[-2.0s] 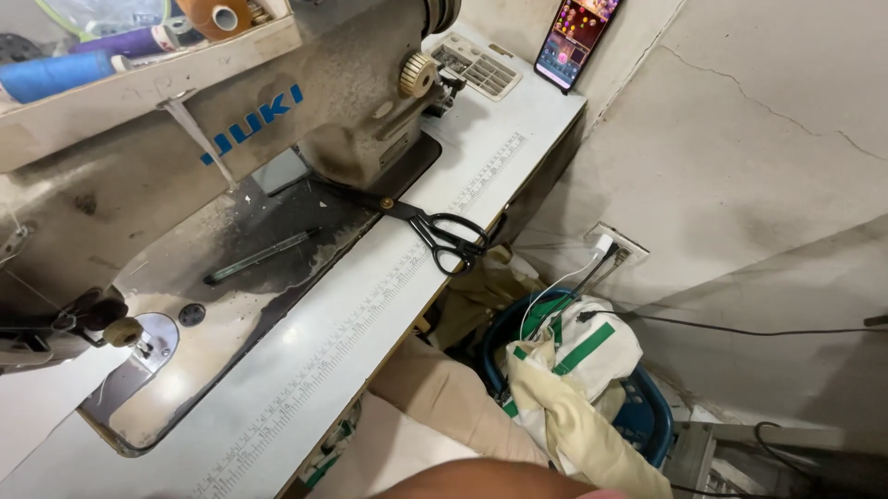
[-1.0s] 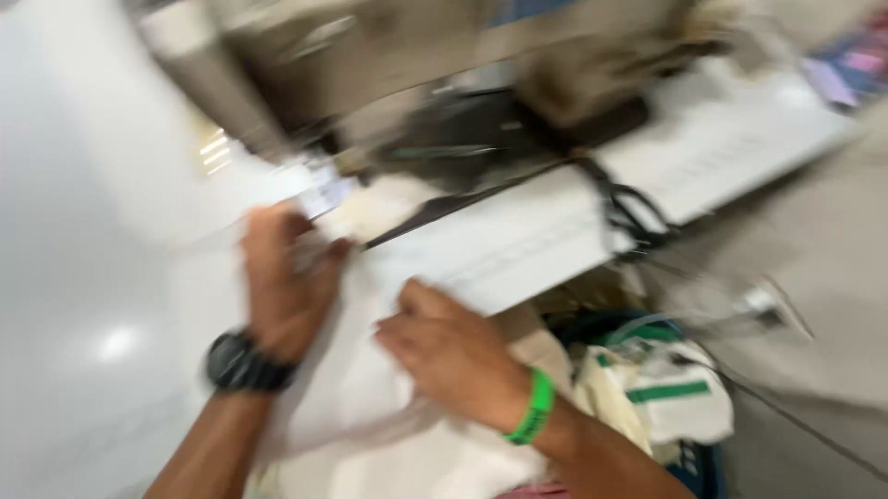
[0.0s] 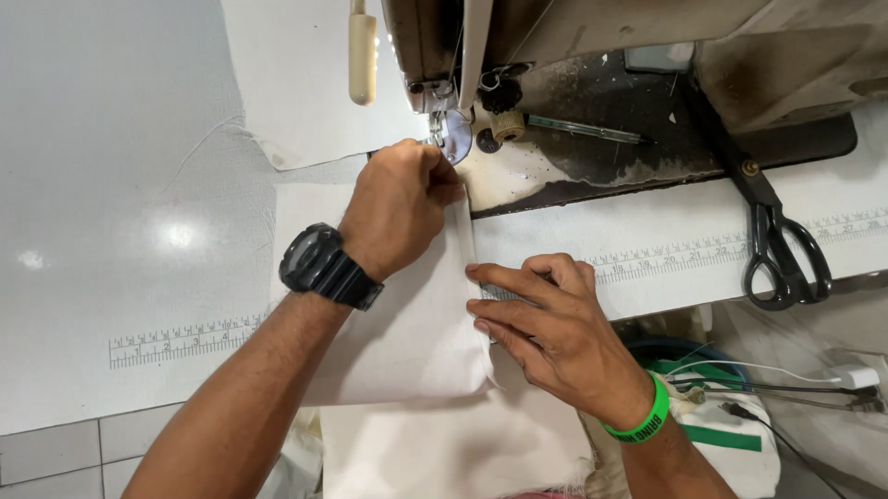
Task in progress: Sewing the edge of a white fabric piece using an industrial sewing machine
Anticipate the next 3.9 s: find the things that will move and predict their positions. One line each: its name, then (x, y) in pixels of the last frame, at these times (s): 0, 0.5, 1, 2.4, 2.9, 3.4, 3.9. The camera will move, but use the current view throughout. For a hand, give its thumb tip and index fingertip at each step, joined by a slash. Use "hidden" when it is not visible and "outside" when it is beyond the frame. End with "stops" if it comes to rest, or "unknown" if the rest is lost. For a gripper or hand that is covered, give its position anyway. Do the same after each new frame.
white fabric piece: (402, 312) (403, 317) (414, 317) stops
left hand: (448, 185)/(449, 196) (456, 175)/(447, 180) (442, 170)/(434, 182) stops
right hand: (482, 322)/(469, 311) (477, 326)/(470, 310) (492, 377)/(508, 361) (515, 365)/(517, 342) (510, 363)/(522, 347) (493, 363)/(493, 366) (491, 368)/(494, 366)

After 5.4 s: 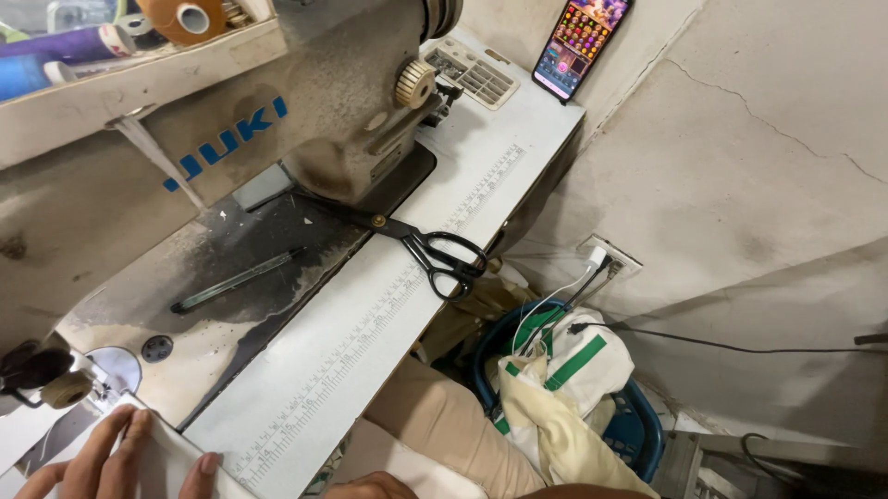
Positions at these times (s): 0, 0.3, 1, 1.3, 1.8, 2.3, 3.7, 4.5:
white fabric piece: (164, 464) (173, 469) outside outside outside outside (92, 481) outside
left hand: (211, 453)/(139, 407) (226, 460)/(148, 398) (197, 465)/(102, 427) (186, 454)/(98, 416) (184, 448)/(92, 407) (187, 447)/(99, 416) outside/(234, 483) outside

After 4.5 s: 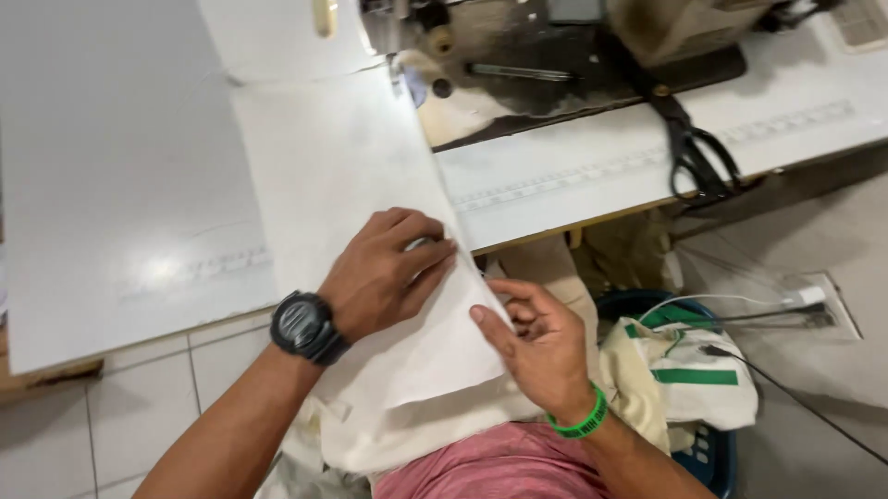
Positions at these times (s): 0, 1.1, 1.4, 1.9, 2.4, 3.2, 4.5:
white fabric piece: (361, 222) (363, 232) (357, 219) (349, 222) (346, 218) (343, 211) (389, 125)
left hand: (450, 260)/(453, 249) (428, 231)/(433, 230) (439, 231)/(433, 233) (421, 239)/(441, 226) (427, 243)/(432, 239) (426, 271)/(440, 240) unknown
right hand: (476, 314)/(484, 288) (468, 321)/(472, 293) (462, 325)/(460, 303) (457, 326)/(454, 307) (454, 327)/(462, 294) (465, 304)/(467, 270) (461, 237)/(450, 231)

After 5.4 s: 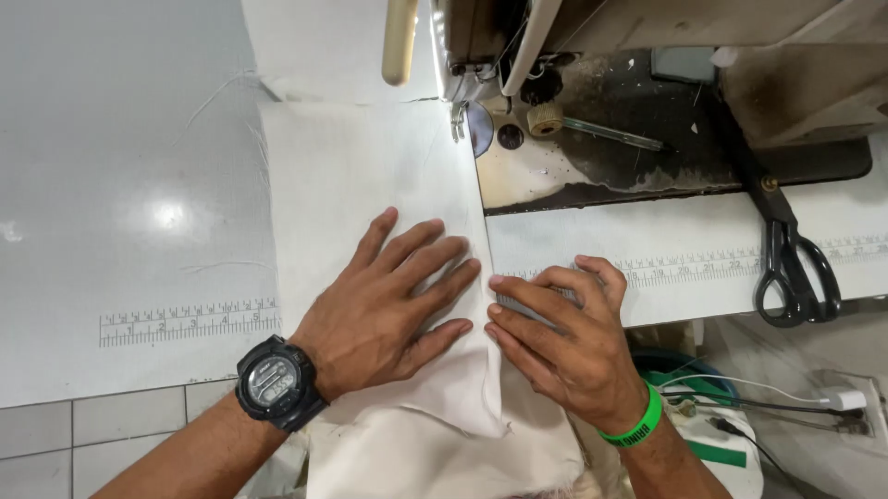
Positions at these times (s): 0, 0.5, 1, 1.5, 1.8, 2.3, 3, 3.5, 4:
white fabric piece: (382, 249) (377, 254) (374, 243) (373, 211) (371, 182) (417, 150) (394, 194) (372, 166) (371, 166)
left hand: (472, 327)/(474, 267) (465, 335)/(477, 279) (464, 323)/(479, 267) (453, 267)/(469, 218) (444, 223)/(456, 174) (431, 228)/(441, 203) (470, 302)/(470, 285) (457, 233)/(483, 227) (456, 246)/(463, 243)
right hand: (491, 326)/(493, 314) (487, 332)/(487, 319) (479, 321)/(486, 311) (472, 262)/(476, 250) (465, 219)/(470, 206) (488, 299)/(507, 238) (504, 339)/(510, 322) (517, 303)/(513, 296) (483, 313)/(501, 300)

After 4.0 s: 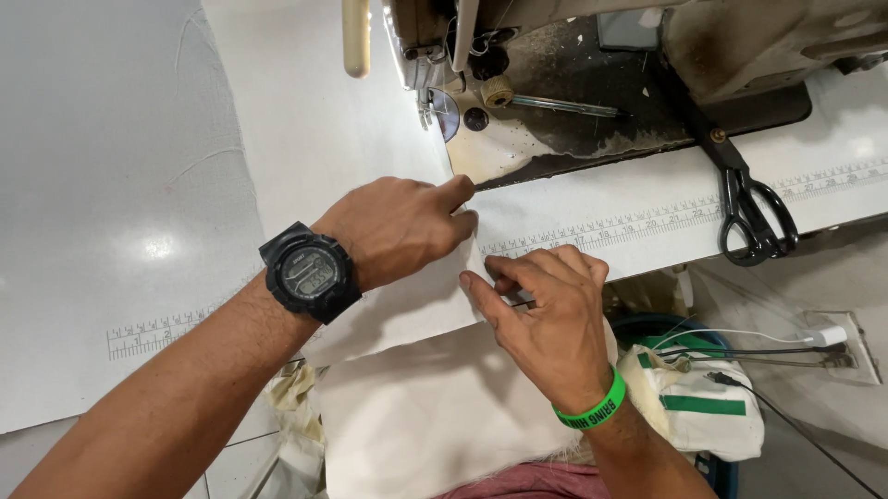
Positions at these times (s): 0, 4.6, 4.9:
white fabric piece: (347, 159) (389, 166) (398, 171)
left hand: (437, 227)/(442, 223) (423, 278)/(434, 256) (480, 296)/(472, 256)
right hand: (467, 282)/(482, 269) (491, 316)/(495, 312) (526, 322)/(526, 305)

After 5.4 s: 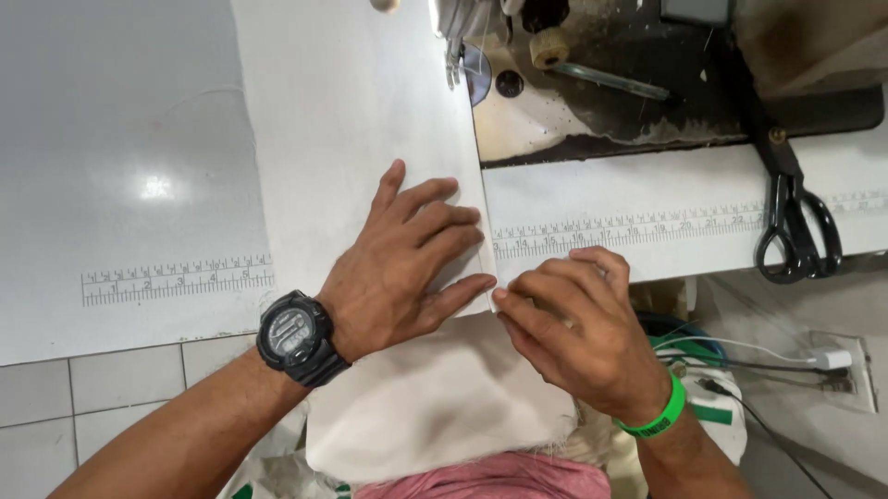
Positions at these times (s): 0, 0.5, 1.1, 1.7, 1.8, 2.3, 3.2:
white fabric piece: (361, 146) (361, 136) (355, 119) (353, 71) (351, 62) (343, 28) outside
left hand: (492, 283)/(479, 237) (485, 273)/(477, 232) (484, 273)/(472, 243) (473, 223)/(468, 197) (473, 218)/(468, 193) (468, 178)/(463, 158) (450, 117)/(428, 79)
right hand: (503, 310)/(500, 296) (510, 304)/(489, 299) (477, 346)/(486, 296) (467, 290)/(477, 242) (466, 283)/(477, 237) (456, 241)/(473, 195) (447, 180)/(459, 118)

